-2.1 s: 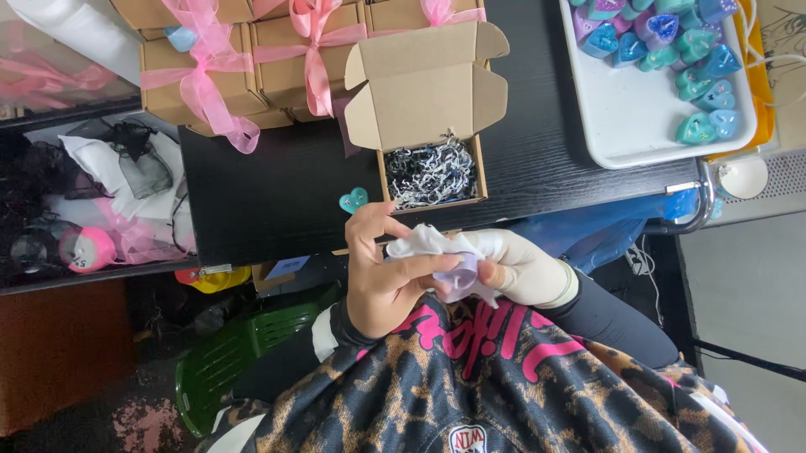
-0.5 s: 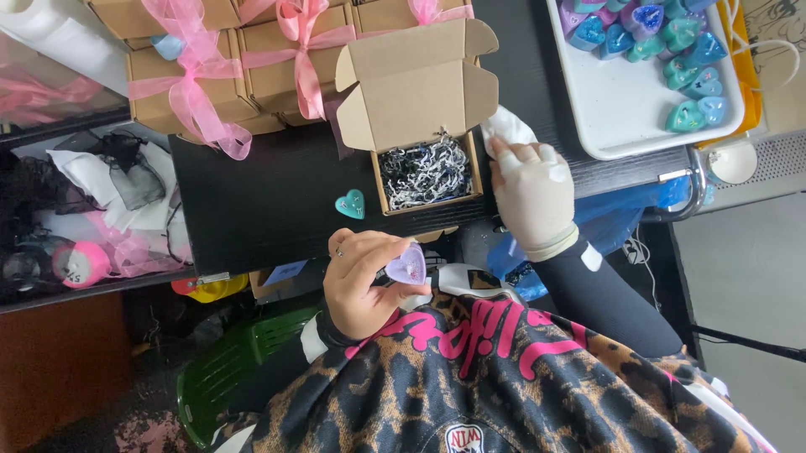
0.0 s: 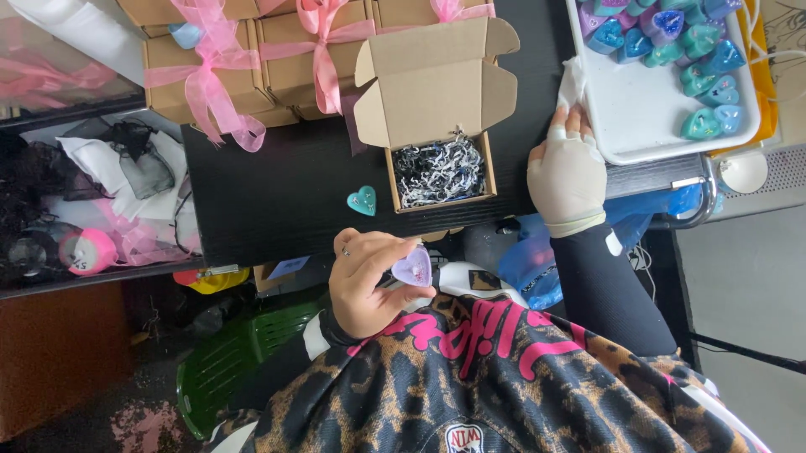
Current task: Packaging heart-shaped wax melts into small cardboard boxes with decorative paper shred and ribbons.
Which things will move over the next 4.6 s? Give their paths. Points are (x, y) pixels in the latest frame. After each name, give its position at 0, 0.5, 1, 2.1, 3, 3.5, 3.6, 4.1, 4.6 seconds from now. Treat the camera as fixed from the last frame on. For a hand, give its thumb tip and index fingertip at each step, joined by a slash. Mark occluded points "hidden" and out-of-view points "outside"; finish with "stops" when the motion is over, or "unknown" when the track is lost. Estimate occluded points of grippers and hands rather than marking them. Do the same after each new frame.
lavender heart-shaped wax melt: (413, 267) (349, 249) (339, 236) (290, 240) stops
white wiping cloth: (570, 91) (543, 139) stops
black organza drawstring bag: hidden hidden hidden (29, 208) (40, 196) (300, 215) (349, 223) (395, 229) (433, 229)
black organza drawstring bag: hidden hidden hidden (29, 208) (40, 196) (297, 221) (342, 231) (373, 236) (331, 256)
left hand: (437, 293)/(410, 242) (381, 259)/(350, 233) (368, 239)/(343, 215) (100, 207)/(85, 206) (79, 222)/(64, 226) (272, 235)/(258, 229) (327, 245)/(313, 230) (373, 256)/(340, 200) (341, 263)/(357, 240)
right hand: (544, 147)/(562, 109) (525, 196)/(519, 172) (489, 214)/(499, 199) (432, 254)/(430, 253) (396, 251)/(390, 248) (392, 253)/(386, 242) (374, 267)/(373, 206) (410, 218)/(415, 210) (455, 214)/(449, 209)

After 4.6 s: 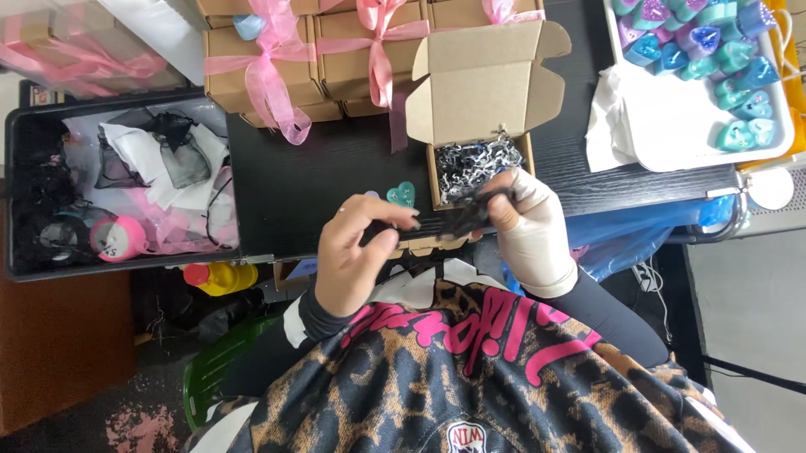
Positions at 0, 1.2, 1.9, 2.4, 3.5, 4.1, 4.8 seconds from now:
teal heart-shaped wax melt: (402, 194) (402, 194) (402, 194) hidden (359, 206) (412, 175) (485, 215)
black organza drawstring bag: (471, 214) (453, 264) (452, 264) (444, 229) (341, 259) (394, 238) (445, 247)
left hand: (385, 238)/(403, 217) (435, 226)/(436, 227) (455, 255)/(435, 239) (437, 246)/(413, 188) (361, 270)/(332, 238) (399, 257)/(382, 232) (447, 252)/(437, 237)
right hand: (495, 200)/(487, 197) (525, 269)/(458, 249) (473, 302)/(473, 260) (461, 270)/(466, 254) (376, 219)/(354, 175) (421, 197)/(413, 157) (483, 235)/(483, 197)

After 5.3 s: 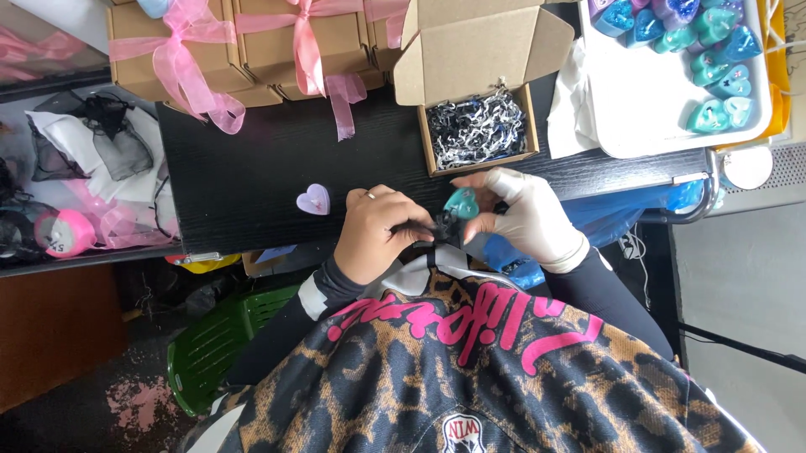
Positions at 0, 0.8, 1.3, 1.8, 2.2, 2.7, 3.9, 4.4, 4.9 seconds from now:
teal heart-shaped wax melt: (461, 203) (431, 219) (434, 208) (455, 200) (422, 218) (412, 216) (394, 237) (393, 237) (404, 223)
black organza drawstring bag: (435, 232) (427, 220) (432, 212) (441, 204) (437, 213) (440, 204) (438, 226) (432, 236) (434, 210)
left hand: (434, 236)/(423, 223) (423, 206)/(411, 200) (433, 204)/(417, 193) (446, 235)/(400, 185) (441, 236)/(418, 194) (430, 223)/(418, 192) (426, 230)/(414, 227) (426, 234)/(414, 227) (435, 262)/(412, 188)
right hand: (461, 235)/(459, 181) (433, 251)/(412, 197) (430, 253)/(411, 198) (448, 223)/(439, 186) (436, 228)/(430, 201) (451, 204)/(445, 193) (470, 224)/(484, 222) (471, 266)/(491, 250) (433, 210)/(449, 207)

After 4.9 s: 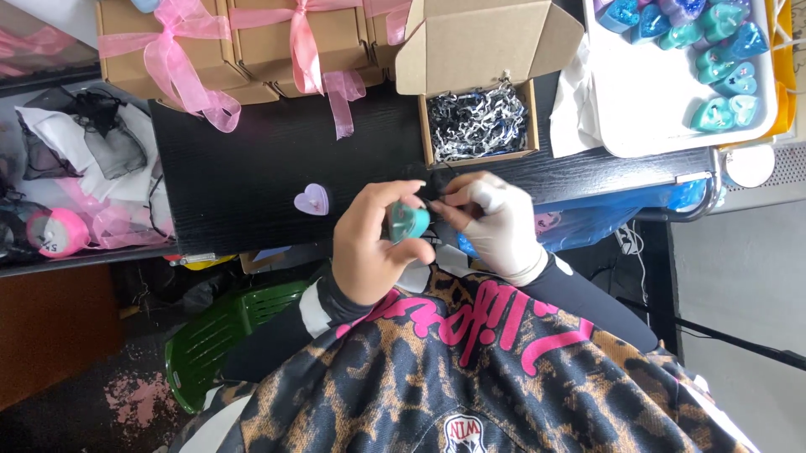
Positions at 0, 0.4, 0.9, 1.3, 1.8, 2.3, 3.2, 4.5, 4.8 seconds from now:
teal heart-shaped wax melt: (408, 221) (418, 217) (443, 215) (452, 245) (457, 254) (455, 202) (431, 210) hidden hidden
black organza drawstring bag: (438, 208) (427, 191) (426, 201) (440, 208) (443, 214) (432, 205) (432, 208) (450, 212) (448, 221)
left hand: (439, 261)/(416, 186) (446, 243)/(418, 178) (450, 240)/(417, 163) (435, 218)/(438, 157) (441, 222)/(445, 204) (433, 217)/(442, 210) (439, 232)/(421, 173) (436, 223)/(437, 196) (435, 221)/(432, 204)
right hand: (437, 207)/(453, 205) (458, 209)/(448, 197) (456, 222)/(447, 212) (465, 255)/(458, 239) (473, 273)/(465, 245) (468, 202)/(462, 200) (441, 213)/(439, 211) (458, 225)/(467, 212) (479, 215)/(491, 194)

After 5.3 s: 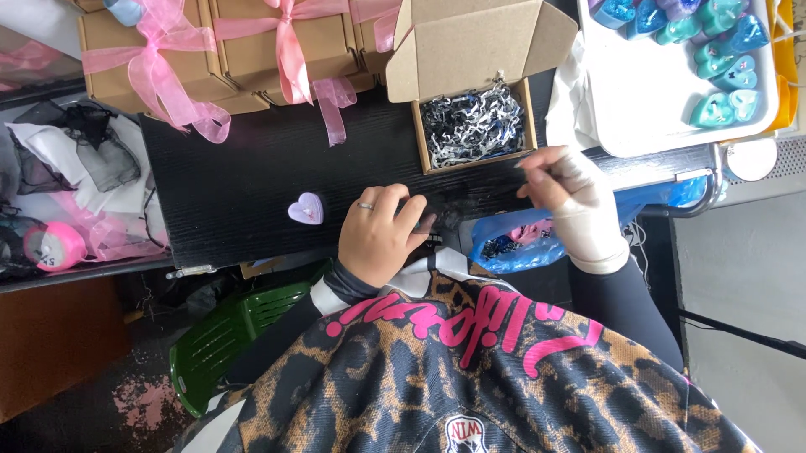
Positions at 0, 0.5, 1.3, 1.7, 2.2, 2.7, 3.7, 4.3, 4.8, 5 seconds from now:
teal heart-shaped wax melt: hidden (415, 224) (458, 168) (488, 130) (475, 125) (473, 144) (480, 152) (456, 162) (441, 152) (441, 152)
black organza drawstring bag: (443, 221) (444, 217) (469, 158) (484, 122) (477, 118) (481, 130) (486, 147) (463, 155) (447, 145) (447, 145)
left hand: (425, 220)/(418, 202) (428, 226)/(417, 204) (446, 239)/(456, 208) (442, 211)/(424, 171) (485, 159)/(469, 104) (475, 169)/(469, 114) (478, 175)/(476, 133) (454, 188)/(456, 135) (428, 180)/(404, 108) (432, 198)/(410, 128)
right hand: (528, 174)/(522, 169) (522, 172)/(516, 159) (440, 237)/(426, 204) (490, 140)/(498, 93) (473, 130)/(489, 86) (476, 127)/(498, 78) (490, 204)/(494, 180) (481, 199)/(483, 185) (457, 239)/(467, 199) (444, 230)/(460, 167)

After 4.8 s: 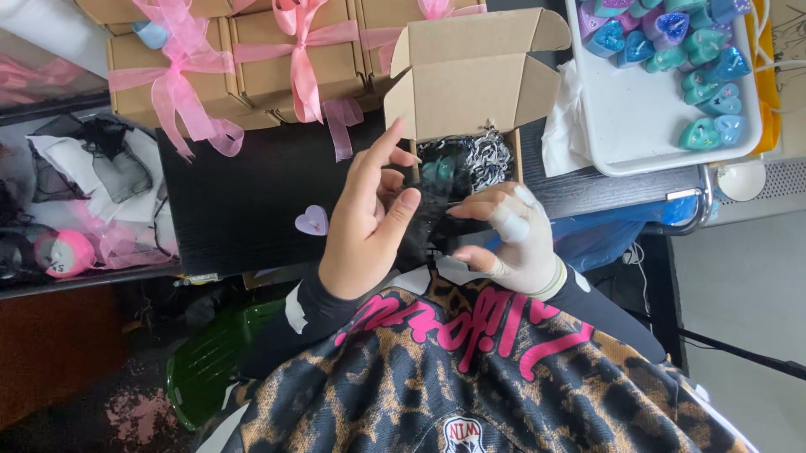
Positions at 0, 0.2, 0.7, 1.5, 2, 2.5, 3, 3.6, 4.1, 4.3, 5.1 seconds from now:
lavender heart-shaped wax melt: (311, 220) (311, 220) (311, 220) (311, 220) (311, 220) (311, 220) (351, 232) (398, 245) (405, 236) (398, 233) hidden
black organza drawstring bag: (426, 226) (431, 228) (420, 221) (428, 277) (397, 260) (365, 256) (291, 258) (356, 234) (380, 232) (380, 230) (384, 225)
left hand: (422, 194)/(399, 126) (426, 211)/(405, 144) (411, 228)/(385, 182) (416, 261)/(406, 259) (400, 251)/(397, 219) (377, 292)/(375, 211) (305, 272)/(280, 216) (366, 254)/(359, 192) (390, 252)/(393, 188) (398, 250)/(390, 188) (390, 238)/(382, 179)
right hand: (451, 250)/(461, 212) (438, 242)/(453, 181) (436, 230)/(447, 207) (451, 272)/(464, 258) (436, 286)/(444, 274) (421, 243)/(415, 232) (346, 232)/(307, 208) (402, 264)/(400, 222) (409, 258)/(413, 213) (401, 253)/(399, 212) (375, 239)/(390, 221)

